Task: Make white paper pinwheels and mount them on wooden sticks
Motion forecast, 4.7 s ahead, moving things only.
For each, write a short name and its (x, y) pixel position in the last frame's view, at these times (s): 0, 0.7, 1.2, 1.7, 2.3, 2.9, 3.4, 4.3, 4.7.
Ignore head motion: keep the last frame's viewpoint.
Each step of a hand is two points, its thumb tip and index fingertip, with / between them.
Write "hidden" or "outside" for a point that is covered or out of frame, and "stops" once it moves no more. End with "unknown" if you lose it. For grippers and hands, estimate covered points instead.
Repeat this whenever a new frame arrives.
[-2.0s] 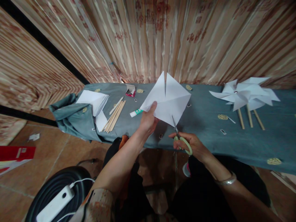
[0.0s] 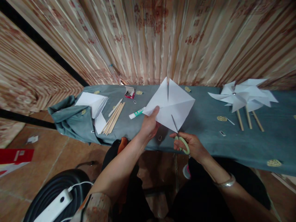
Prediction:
white paper square with diagonal slits: (168, 105) (169, 107) (171, 108) (171, 108) (171, 109) (171, 109) (158, 108) (173, 116) (161, 103)
green-handled scissors: (179, 136) (179, 135) (178, 135) (179, 135) (180, 135) (179, 135) (202, 131) (197, 120) (184, 124)
left hand: (159, 106)/(159, 105) (159, 108)/(161, 105) (161, 108)/(161, 106) (163, 109)/(162, 107) (163, 110)/(163, 109) (162, 110)/(163, 109) (150, 106)/(150, 103) (176, 123)/(175, 119) (162, 113)/(157, 104)
right hand: (171, 141)/(169, 139) (171, 141)/(170, 139) (170, 141)/(169, 131) (171, 139)/(173, 134) (171, 140)/(174, 136) (171, 139)/(173, 135) (194, 136)/(190, 132) (184, 120)/(187, 117) (176, 124)/(173, 123)

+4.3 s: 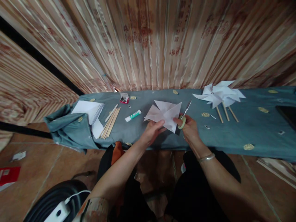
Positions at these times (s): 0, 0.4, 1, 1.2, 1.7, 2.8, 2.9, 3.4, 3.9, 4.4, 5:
white paper square with diagonal slits: (163, 115) (152, 105) (150, 98) (152, 100) (155, 101) (155, 102) (155, 102) (155, 103) (155, 103) (155, 104) (158, 104)
green-handled scissors: (184, 117) (173, 121) (166, 134) (165, 134) (165, 132) stops
left hand: (165, 120)/(166, 117) (155, 113)/(150, 106) (153, 107)/(147, 100) (154, 107)/(148, 101) (157, 109)/(151, 103) (157, 109)/(151, 102) (157, 109)/(150, 103) (158, 110)/(152, 105) (157, 110)/(151, 105) (157, 112)/(154, 109) (158, 113)/(156, 111)
right hand: (173, 118)/(176, 115) (166, 121)/(165, 121) (159, 138)/(158, 137) (159, 138)/(158, 138) (160, 134)/(158, 136) (159, 135)/(159, 136) (159, 135)/(158, 136) (159, 135)/(159, 134) (158, 136)/(159, 135) (160, 135)/(160, 134) (160, 134)/(160, 134)

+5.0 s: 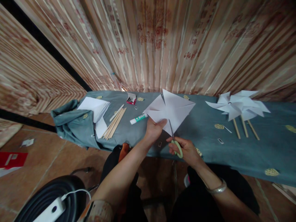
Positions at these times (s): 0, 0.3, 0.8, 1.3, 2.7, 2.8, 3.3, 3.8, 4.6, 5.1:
white paper square with diagonal slits: (167, 110) (169, 111) (168, 113) (169, 114) (169, 115) (168, 114) (162, 111) (169, 125) stops
green-handled scissors: (174, 140) (174, 140) (175, 140) (175, 139) (175, 139) (176, 139) (180, 146) (202, 132) (200, 128) (206, 134)
left hand: (167, 120)/(164, 117) (168, 122)/(165, 119) (169, 123)/(166, 121) (171, 124)/(167, 123) (170, 125)/(168, 123) (170, 125)/(167, 123) (163, 119)/(160, 116) (166, 131)/(163, 122) (169, 142)/(170, 131) (170, 143)/(170, 131)
right hand: (168, 144)/(166, 142) (167, 144)/(167, 143) (167, 145)/(168, 143) (168, 143)/(171, 146) (168, 142)/(173, 148) (168, 142)/(173, 147) (172, 151)/(175, 146) (203, 138)/(207, 132) (199, 131)/(198, 128) (180, 131)/(177, 125)

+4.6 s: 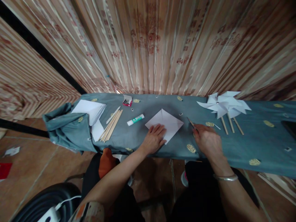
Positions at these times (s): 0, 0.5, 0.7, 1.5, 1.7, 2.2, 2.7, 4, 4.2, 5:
green-handled scissors: (193, 126) (199, 132) stops
green and white glue stick: (136, 120) (136, 120) (136, 120) (137, 120) (142, 121) (173, 133) (181, 130) (172, 117) (171, 118) (167, 117)
white glue stick cap: (130, 123) (130, 123) (130, 123) (131, 124) (135, 124) (155, 136) (143, 124) (136, 122) stops
left hand: (166, 141)/(166, 131) (167, 141)/(166, 131) (167, 142)/(166, 131) (133, 125)/(133, 120) (139, 126)/(140, 122) (161, 140)/(162, 133) (143, 126)/(147, 119) (167, 143)/(168, 131) stops
right hand: (192, 129)/(191, 126) (175, 130)/(172, 125) (179, 130)/(178, 125) (177, 130)/(177, 121) (168, 133)/(168, 127) (177, 130)/(175, 132) (184, 128)/(182, 129) (166, 120)/(169, 121) (166, 120)/(169, 121) (162, 119)/(166, 122)

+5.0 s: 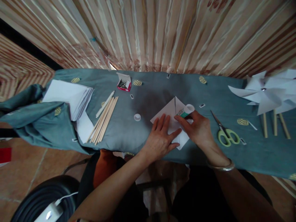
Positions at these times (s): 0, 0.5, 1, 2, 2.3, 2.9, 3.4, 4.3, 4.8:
green and white glue stick: (185, 113) (181, 116) (181, 120) (188, 118) (187, 116) (187, 114) (204, 109) (177, 122) (173, 123)
white glue stick cap: (137, 117) (137, 117) (137, 117) (137, 117) (137, 117) (137, 117) (137, 117) (147, 120) (154, 125)
left hand: (178, 146)/(181, 129) (179, 146)/(181, 129) (179, 146)/(180, 130) (179, 147)/(181, 130) (179, 146)/(181, 130) (179, 146)/(180, 130) (181, 148)/(183, 126) (150, 124)/(146, 113) (160, 129)/(159, 120)
right hand: (176, 115)/(180, 117) (174, 119)/(177, 119) (175, 124)/(176, 121) (180, 122)/(181, 119) (180, 120)/(181, 117) (180, 116)/(179, 115) (207, 108)/(207, 108) (180, 122)/(178, 117) (178, 124)/(178, 120)

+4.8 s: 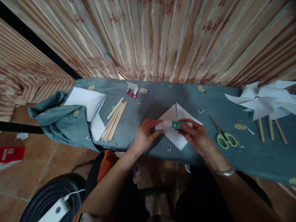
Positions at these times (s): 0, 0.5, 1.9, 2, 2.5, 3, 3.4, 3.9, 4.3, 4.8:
green and white glue stick: (175, 125) (173, 127) (148, 120) stops
white glue stick cap: (159, 126) (159, 128) (140, 123) stops
left hand: (163, 130)/(162, 122) (165, 131)/(164, 123) (172, 141)/(174, 137) (171, 140)/(173, 137) (173, 143)/(174, 136) (174, 139)/(174, 136) (178, 142)/(179, 138) (176, 137)/(177, 138) (175, 135)/(175, 137) (175, 135)/(176, 136)
right hand: (180, 125)/(180, 122) (176, 128)/(176, 124) (190, 139)/(183, 135) (190, 139)/(183, 135) (184, 147)/(180, 136) (182, 142)/(180, 139) (185, 140)/(183, 142) (188, 141)/(180, 133) (187, 142)/(178, 131) (186, 141)/(177, 131)

